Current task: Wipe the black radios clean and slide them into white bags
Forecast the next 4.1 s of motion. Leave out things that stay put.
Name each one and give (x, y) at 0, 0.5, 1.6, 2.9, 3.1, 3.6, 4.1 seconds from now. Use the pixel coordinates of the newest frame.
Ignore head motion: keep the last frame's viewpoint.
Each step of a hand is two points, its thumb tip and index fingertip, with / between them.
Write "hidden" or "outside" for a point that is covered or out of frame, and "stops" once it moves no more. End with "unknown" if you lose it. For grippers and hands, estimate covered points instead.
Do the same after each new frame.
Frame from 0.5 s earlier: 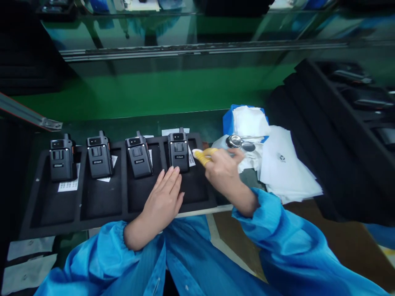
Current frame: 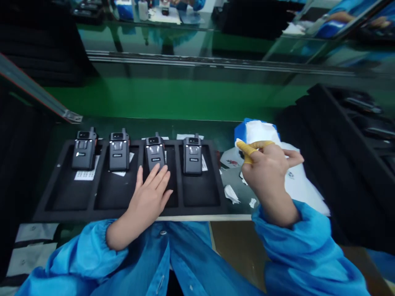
small white cleaning wipe: (238, 142) (148, 138) (160, 137) (162, 151) (149, 160) (153, 158) (167, 157)
left hand: (170, 188)/(171, 174) (156, 192)/(157, 179) (154, 190)/(158, 181) (155, 191)/(157, 183) (154, 192)/(155, 184) (153, 191)/(154, 187) (154, 191)/(155, 188)
right hand: (245, 159)/(233, 151) (158, 141)/(154, 146) (165, 144)/(161, 146) (170, 154)/(165, 156) (159, 164)/(160, 168) (159, 163)/(161, 168) (176, 161)/(170, 163)

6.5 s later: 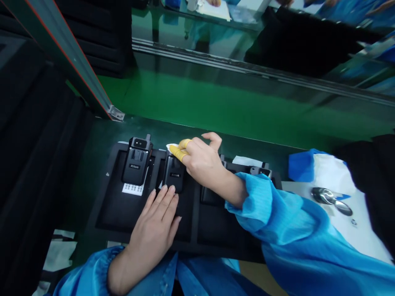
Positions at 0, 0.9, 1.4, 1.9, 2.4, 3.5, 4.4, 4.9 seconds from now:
small white cleaning wipe: (171, 147) (189, 158) (184, 172) (189, 176) (176, 183) (136, 145) (155, 140) (145, 144)
left hand: (176, 212)/(178, 196) (177, 212)/(179, 195) (178, 213)/(179, 195) (177, 213)/(179, 195) (176, 216)/(178, 198) (145, 198)/(145, 183) stops
right hand: (181, 151)/(177, 155) (200, 164)/(192, 166) (191, 177)/(187, 178) (199, 181)/(194, 184) (192, 185)/(183, 187) (145, 146)/(145, 149) (162, 141)/(161, 148) (153, 145)/(151, 150)

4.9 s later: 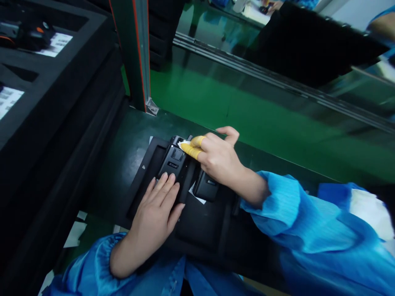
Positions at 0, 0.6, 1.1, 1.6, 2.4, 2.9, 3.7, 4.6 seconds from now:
small white cleaning wipe: (183, 144) (173, 166) (177, 165) (185, 171) (223, 148) (280, 193) (384, 291) (360, 281)
black handheld radio: (209, 179) (209, 179) (209, 179) (209, 179) (209, 179) (212, 175) hidden (227, 184)
left hand: (179, 201)/(179, 185) (180, 201)/(179, 185) (179, 202)/(179, 185) (179, 202)/(179, 185) (206, 213)/(209, 188) (213, 191)/(211, 164) unknown
right hand: (195, 147)/(186, 151) (181, 172)/(182, 175) (183, 172)/(182, 177) (196, 177)/(193, 180) (235, 154)/(219, 155) (313, 213)/(280, 203) outside outside/(349, 280)

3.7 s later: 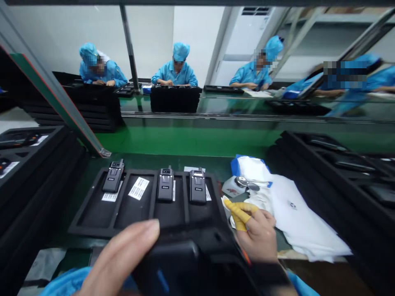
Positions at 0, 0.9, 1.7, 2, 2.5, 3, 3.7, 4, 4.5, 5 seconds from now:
small white cleaning wipe: (225, 201) (267, 219) (259, 192) (243, 180) (199, 172) (196, 171) (198, 171) (206, 172) (196, 173) (197, 172)
black handheld radio: (191, 265) (147, 178) (144, 179) stops
left hand: (146, 254)/(145, 230) (150, 188)/(141, 169) (176, 202)/(175, 186) (202, 218)/(202, 201) (198, 216)/(203, 201) stops
right hand: (241, 214)/(228, 208) (274, 231)/(265, 223) (266, 203)/(256, 199) (255, 188)/(247, 188) (208, 176)/(203, 180) (206, 177)/(202, 182) (207, 174)/(204, 180) (213, 175)/(210, 181) (203, 175)/(200, 180) (204, 174)/(203, 179)

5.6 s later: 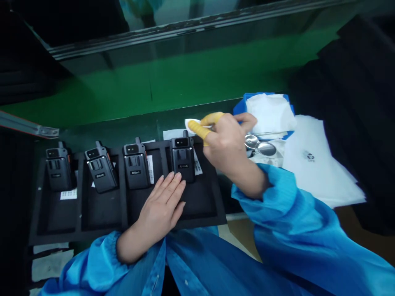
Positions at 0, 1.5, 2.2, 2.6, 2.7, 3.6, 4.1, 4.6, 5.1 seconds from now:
small white cleaning wipe: (189, 124) (195, 156) (248, 137) (218, 131) (181, 137) (142, 144) (138, 173) (138, 172) (149, 157)
left hand: (181, 199)/(188, 180) (183, 202)/(186, 186) (180, 205)/(183, 189) (139, 207)/(139, 191) (139, 207)/(139, 191) (139, 205)/(142, 191) (139, 205)/(142, 191) (140, 205)/(144, 190) (129, 211)/(130, 192)
right hand: (198, 132)/(189, 137) (206, 161)/(198, 163) (260, 152)/(249, 152) (232, 147)/(222, 144) (198, 146)/(188, 144) (148, 146)/(150, 152) (146, 172)/(151, 180) (145, 177)/(149, 181) (157, 164)/(154, 165)

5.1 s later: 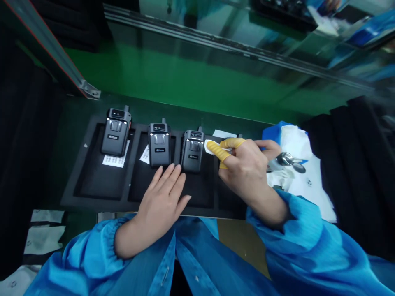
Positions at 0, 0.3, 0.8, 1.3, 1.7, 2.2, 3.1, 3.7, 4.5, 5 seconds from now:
small white cleaning wipe: (209, 146) (178, 124) (160, 130) (162, 129) (153, 124) (169, 124) (152, 149) (163, 122) (116, 113) (136, 119)
left hand: (187, 192)/(184, 174) (180, 203)/(165, 171) (169, 189)/(164, 169) (166, 186)/(165, 169) (164, 186)/(164, 170) (164, 187)/(164, 170) (164, 188)/(163, 170) (143, 178)/(140, 159) (127, 169)/(125, 155) (127, 170)/(125, 155)
right hand: (222, 154)/(210, 155) (193, 129)/(181, 131) (171, 130)/(170, 138) (174, 128)/(174, 137) (166, 123)/(168, 135) (180, 125)/(176, 134) (163, 151)/(165, 157) (177, 127)/(168, 129) (127, 111)/(132, 122) (146, 117)/(150, 129)

